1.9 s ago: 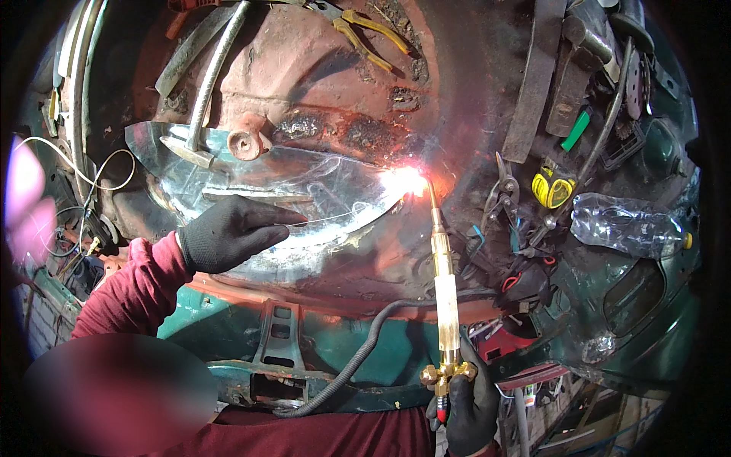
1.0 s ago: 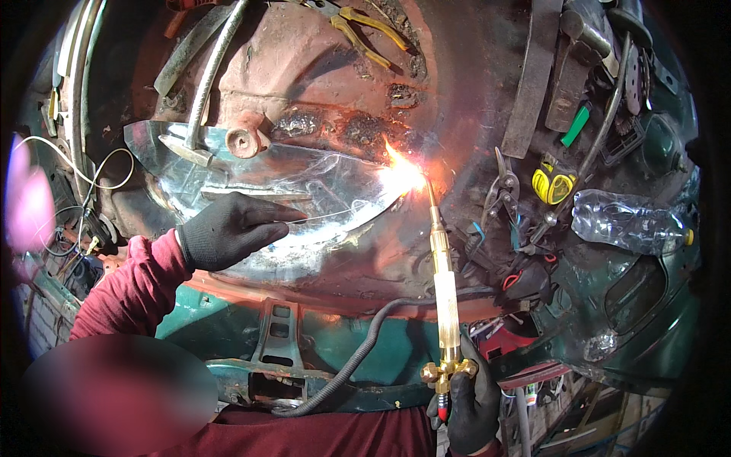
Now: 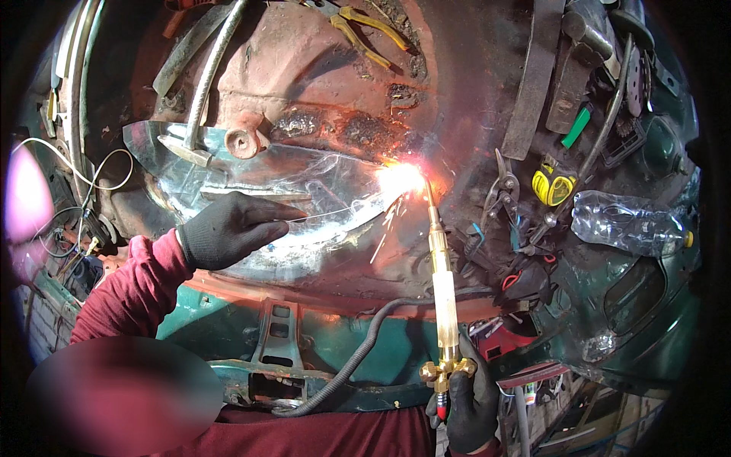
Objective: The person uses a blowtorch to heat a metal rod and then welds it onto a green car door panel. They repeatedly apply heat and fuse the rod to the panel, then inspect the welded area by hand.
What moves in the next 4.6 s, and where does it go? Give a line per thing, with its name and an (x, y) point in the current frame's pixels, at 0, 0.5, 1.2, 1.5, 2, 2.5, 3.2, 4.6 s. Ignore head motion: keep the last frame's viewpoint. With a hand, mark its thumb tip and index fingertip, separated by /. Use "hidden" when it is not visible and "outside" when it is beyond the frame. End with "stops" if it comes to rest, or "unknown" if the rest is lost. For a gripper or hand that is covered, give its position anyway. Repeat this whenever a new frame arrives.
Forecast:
brass welding torch: (443, 280) (443, 280) (442, 281) (465, 288) (510, 298) (550, 313) (533, 274) (537, 316)
thin metal filler rod: (340, 210) (341, 210) (339, 209) (328, 213) (281, 205) (253, 147) (281, 97) (245, 147)
left hand: (285, 232)/(298, 221) (286, 233)/(299, 219) (285, 233)/(299, 219) (256, 244)/(275, 219) (207, 274)/(207, 236) (184, 216)/(179, 165) (224, 145)/(224, 119) (115, 313)/(106, 287)
right hand: (461, 374)/(461, 339) (462, 375)/(461, 339) (463, 377)/(460, 341) (479, 421)/(474, 370) (469, 430)/(483, 390) (508, 406)/(528, 377) (546, 345)/(552, 327) (365, 240)/(361, 195)

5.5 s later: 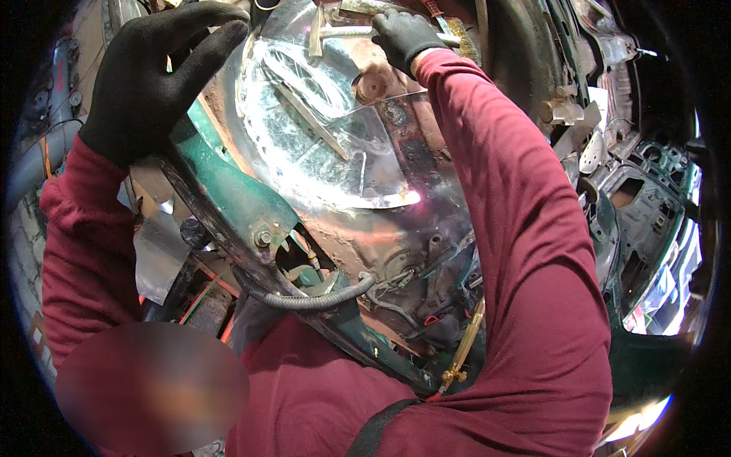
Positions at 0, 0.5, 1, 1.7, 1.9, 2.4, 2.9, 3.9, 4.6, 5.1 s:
hammer with ribbed steel handle: (365, 31) (442, 171) (448, 202) (437, 200) (436, 206) (441, 207) (558, 243) (434, 266) (436, 244) (463, 388)
left hand: (222, 39)/(236, 18) (181, 43)/(196, 20) (213, 34)/(221, 12) (207, 38)/(220, 14) (203, 38)/(219, 15) (220, 24)/(238, 2) (229, 41)/(236, 18) (242, 20)/(242, 7) (266, 16)/(269, 4) (278, 140)/(315, 100)
right hand: (378, 37)/(377, 27) (458, 202)/(466, 194) (468, 239)/(468, 210) (457, 239)/(449, 212) (448, 241)/(446, 214) (458, 236)/(454, 215) (503, 263)/(524, 232) (428, 280)/(441, 270) (416, 243)/(436, 247) (428, 394)/(461, 350)

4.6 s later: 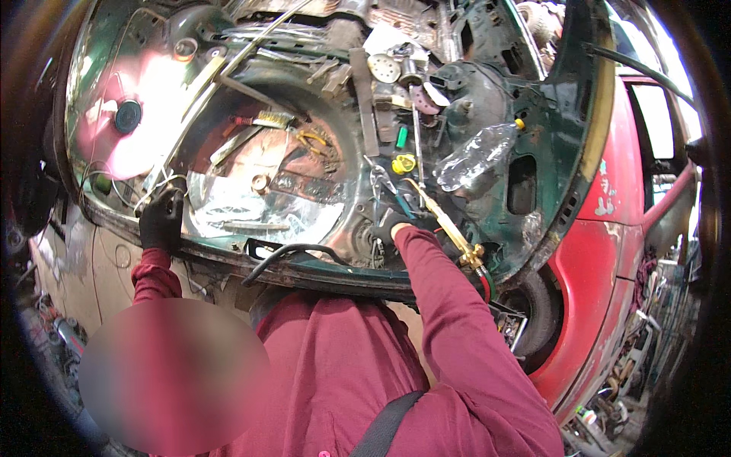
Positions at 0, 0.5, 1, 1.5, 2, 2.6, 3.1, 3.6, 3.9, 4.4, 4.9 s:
hammer with ribbed steel handle: (380, 217) (347, 214) (289, 193) (278, 213) (248, 224) (349, 277) (408, 359) (405, 381) (414, 387) (449, 384) (463, 388)
clear plastic bottle with yellow cap: (477, 157) (477, 157) (477, 157) (469, 145) (496, 116) (564, 392) (409, 428) (389, 441) (392, 445) (416, 436) (457, 436)
left hand: (180, 194)/(177, 190) (206, 211)/(211, 197) (241, 243)/(254, 224) (234, 307)/(236, 281) (213, 312)/(213, 291) (244, 296)/(249, 288) (364, 367)/(375, 363) (370, 381)/(382, 385) (382, 384)/(391, 389) (423, 382)/(428, 385) (436, 387)/(440, 386)
right hand: (368, 229)/(388, 220) (331, 234)/(351, 211) (432, 162)/(457, 142) (450, 145)/(462, 159) (476, 130)/(507, 123) (518, 398)/(549, 404) (402, 434)/(430, 421) (389, 443)/(412, 432) (393, 447)/(415, 435) (417, 437)/(438, 427) (452, 440)/(472, 426)

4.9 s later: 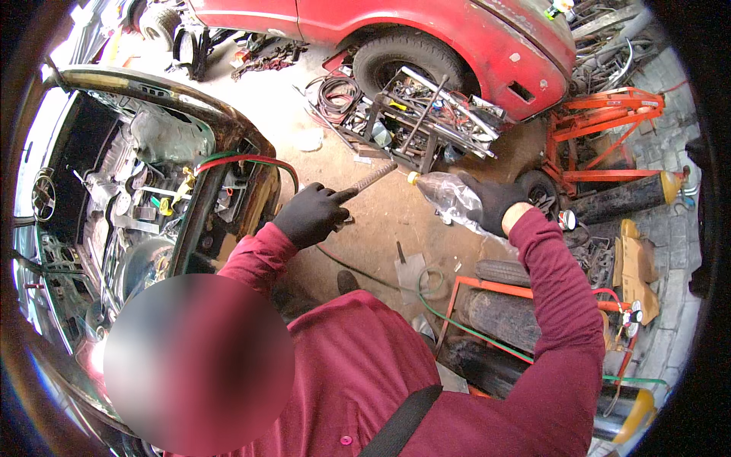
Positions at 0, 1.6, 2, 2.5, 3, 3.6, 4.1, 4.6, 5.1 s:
hammer with ribbed steel handle: (360, 186) (402, 169) (407, 161) (393, 178) (386, 181) (386, 182) (388, 177) (392, 180) (395, 189)
clear plastic bottle with yellow cap: (466, 203) (523, 139) (525, 136) (516, 145) (515, 148) (509, 155) (518, 152) (513, 159) (484, 194)
left hand: (334, 225)/(335, 220) (370, 206)/(368, 203) (373, 203)/(373, 198) (361, 204)/(370, 200) (355, 201)/(362, 194) (360, 198)/(367, 193) (356, 197)/(362, 192) (362, 207)/(370, 203) (375, 233)/(381, 223)
right hand: (470, 214)/(462, 176) (516, 128)/(493, 120) (517, 125)/(495, 120) (514, 134)/(492, 126) (516, 137)/(491, 128) (502, 141)/(483, 135) (518, 139)/(495, 131) (522, 150)/(498, 128) (491, 207)/(502, 181)

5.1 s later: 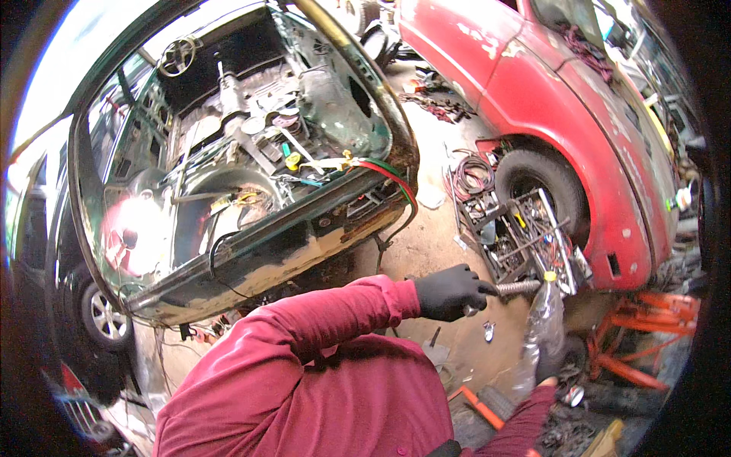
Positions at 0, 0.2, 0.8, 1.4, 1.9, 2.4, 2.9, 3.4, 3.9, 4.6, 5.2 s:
hammer with ribbed steel handle: (503, 290) (480, 288) (228, 185) (256, 186) (261, 184) (244, 193) (285, 210) (337, 230) (397, 253) (460, 325) (473, 322)
clear plastic bottle with yellow cap: (543, 331) (511, 341) (450, 139) (338, 118) (322, 121) stops
left hand: (467, 312)/(476, 308) (440, 314)/(450, 308) (231, 235)/(228, 225) (270, 236)/(268, 218) (259, 223)/(260, 218) (238, 217)/(235, 210) (218, 237)/(203, 223) (193, 227)/(181, 220) (341, 267)/(339, 257) (431, 289)/(422, 284) (413, 294)/(408, 292)
right hand: (540, 344)/(561, 329) (512, 347)/(524, 344) (444, 158)/(466, 131) (338, 115)/(354, 100) (316, 117)/(318, 107) (450, 268)/(454, 262) (434, 310)/(436, 313) (437, 309)/(437, 311) (460, 287)/(481, 253) (464, 347)/(470, 348) (485, 338)/(494, 335)

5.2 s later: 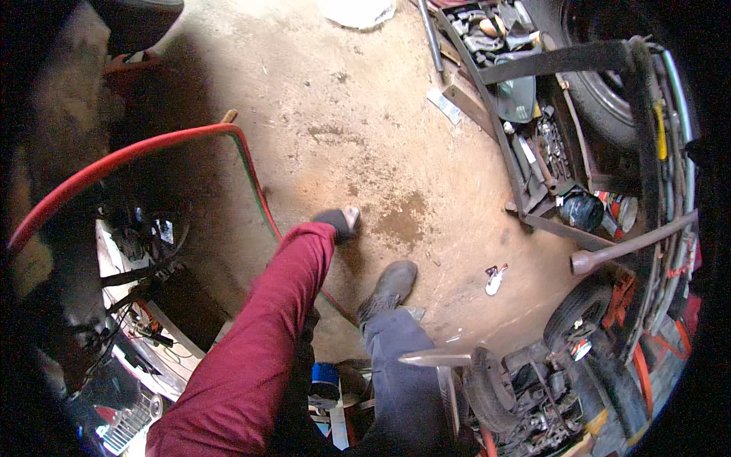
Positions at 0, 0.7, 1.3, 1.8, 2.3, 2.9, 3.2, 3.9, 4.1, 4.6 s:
hammer with ribbed steel handle: (449, 395) (426, 385) hidden hidden hidden hidden hidden hidden hidden hidden
small rectangular metal block: (351, 217) (312, 450) hidden hidden hidden hidden hidden hidden hidden hidden
left hand: (359, 225)/(351, 218) (321, 456)/(313, 428) unknown
right hand: (465, 424)/(486, 415) (442, 400)/(463, 394) unknown

